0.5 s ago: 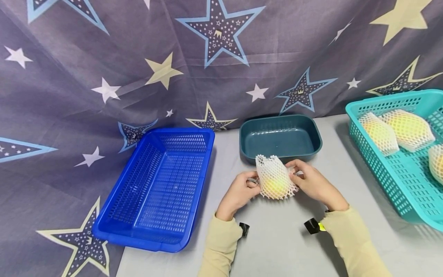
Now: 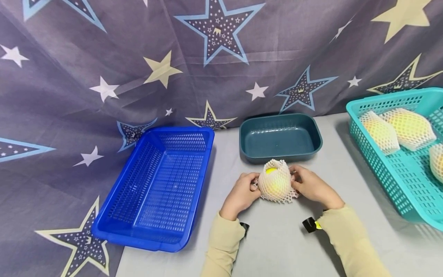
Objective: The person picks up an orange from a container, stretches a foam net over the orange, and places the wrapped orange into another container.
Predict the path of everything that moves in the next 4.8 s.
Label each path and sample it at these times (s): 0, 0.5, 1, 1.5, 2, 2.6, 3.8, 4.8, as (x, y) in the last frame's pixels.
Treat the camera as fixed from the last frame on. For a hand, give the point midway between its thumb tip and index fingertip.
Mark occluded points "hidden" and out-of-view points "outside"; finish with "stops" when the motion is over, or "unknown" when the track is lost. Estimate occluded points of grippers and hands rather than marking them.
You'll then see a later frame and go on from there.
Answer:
orange: (275, 182) (275, 182) (275, 182) (274, 182) (274, 182) (277, 171) (279, 168) (358, 156)
white foam net: (276, 182) (276, 182) (275, 182) (275, 182) (275, 182) (277, 172) (279, 169) (358, 157)
left hand: (255, 183) (254, 182) (260, 179) (263, 180) (264, 181) (263, 172) (265, 167) (336, 157)
right hand: (283, 177) (284, 177) (285, 169) (275, 174) (277, 177) (281, 166) (275, 162) (350, 147)

